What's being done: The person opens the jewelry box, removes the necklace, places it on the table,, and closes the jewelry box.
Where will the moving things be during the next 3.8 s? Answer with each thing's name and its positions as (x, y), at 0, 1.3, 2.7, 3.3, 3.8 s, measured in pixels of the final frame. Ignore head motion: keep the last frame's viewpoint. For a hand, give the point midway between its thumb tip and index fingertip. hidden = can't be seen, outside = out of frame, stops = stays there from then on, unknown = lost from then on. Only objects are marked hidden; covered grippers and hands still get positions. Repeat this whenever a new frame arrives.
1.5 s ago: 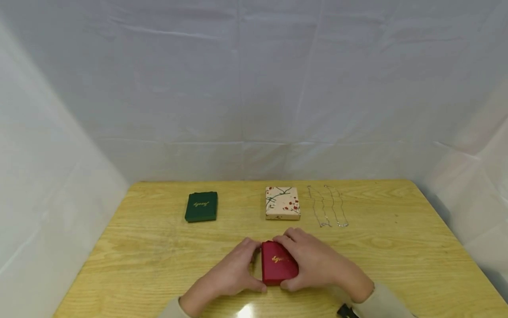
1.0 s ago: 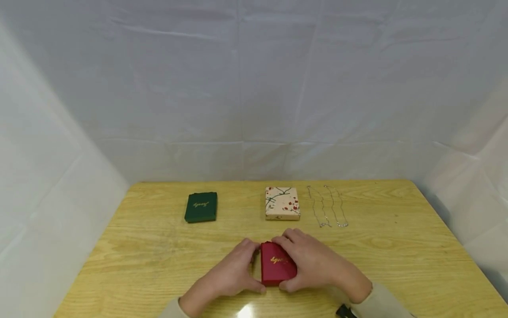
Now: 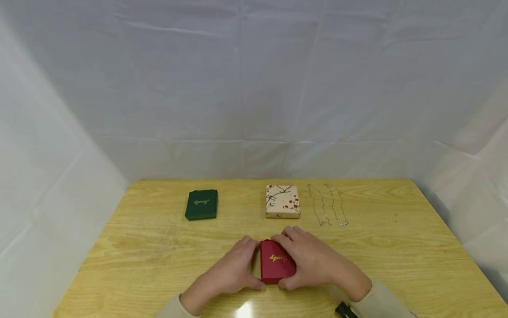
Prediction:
red jewelry box: (277, 261) (278, 263) (277, 264) (275, 260) (265, 249)
left hand: (259, 264) (260, 262) (262, 260) (258, 257) (249, 245)
right hand: (267, 257) (267, 259) (268, 259) (278, 255) (286, 253)

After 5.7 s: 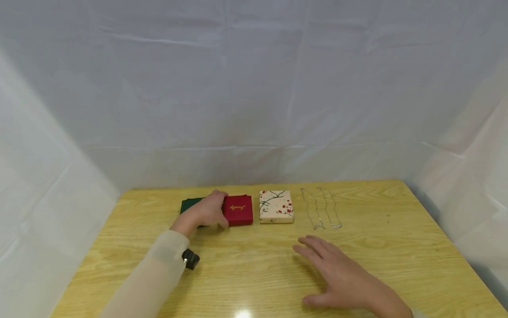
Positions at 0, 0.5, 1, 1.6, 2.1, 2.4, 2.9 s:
green jewelry box lid: (190, 205) (190, 205) (190, 205) (198, 210) (198, 210) (198, 210) (206, 214)
left hand: (222, 208) (222, 204) (206, 204) (193, 210) (190, 210) (190, 209) (193, 214)

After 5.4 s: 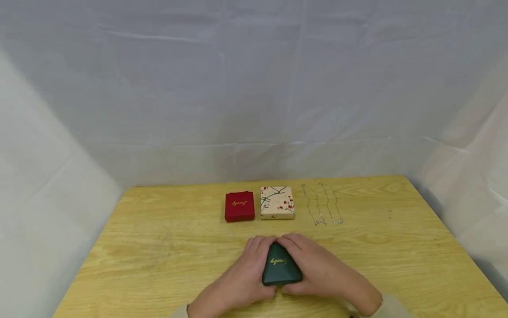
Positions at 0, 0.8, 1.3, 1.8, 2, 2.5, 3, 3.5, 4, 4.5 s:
green jewelry box lid: (280, 263) (282, 262) (282, 262) (282, 262) (282, 262) (281, 261) (281, 261) (282, 259) (288, 254) (306, 249)
green jewelry box base: (280, 281) (280, 281) (279, 280) (279, 280) (280, 281) (279, 281) (278, 281) (278, 280) (267, 266) (276, 264)
black foam insert: hidden hidden hidden hidden hidden hidden hidden hidden (264, 258) (275, 259)
right hand: (270, 259) (269, 258) (269, 258) (269, 259) (269, 258) (269, 259) (269, 258) (270, 256) (277, 253) (292, 247)

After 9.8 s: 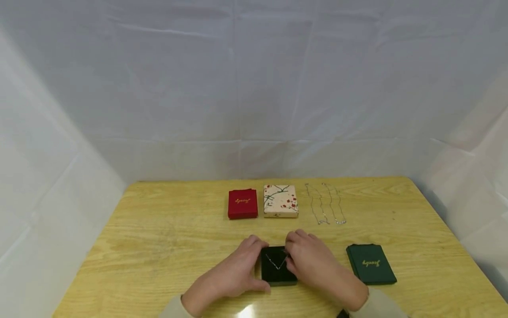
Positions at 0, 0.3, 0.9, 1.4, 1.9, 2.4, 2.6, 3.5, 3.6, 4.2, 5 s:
black foam insert: (278, 264) (277, 264) (278, 264) (279, 260) (280, 256) (279, 252) (278, 252) (274, 249) (275, 249) (274, 250) (276, 254)
silver necklace: (278, 266) (277, 266) (280, 269) (278, 262) (281, 259) (280, 255) (279, 255) (274, 250) (274, 251) (274, 249) (272, 242)
left hand: (264, 263) (264, 262) (264, 262) (264, 265) (264, 252) (262, 248) (261, 247) (259, 243) (259, 243) (259, 243) (261, 246)
right hand: (280, 254) (281, 254) (280, 256) (281, 247) (283, 238) (282, 233) (281, 233) (269, 252) (269, 252) (269, 250) (270, 240)

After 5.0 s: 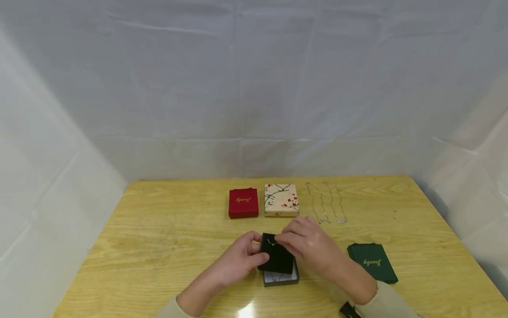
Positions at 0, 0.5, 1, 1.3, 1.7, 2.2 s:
silver necklace: (273, 242) (273, 233) (267, 231) (266, 230) (268, 229) (273, 228)
right hand: (271, 239) (266, 229) (259, 225) (258, 223) (261, 222) (266, 222)

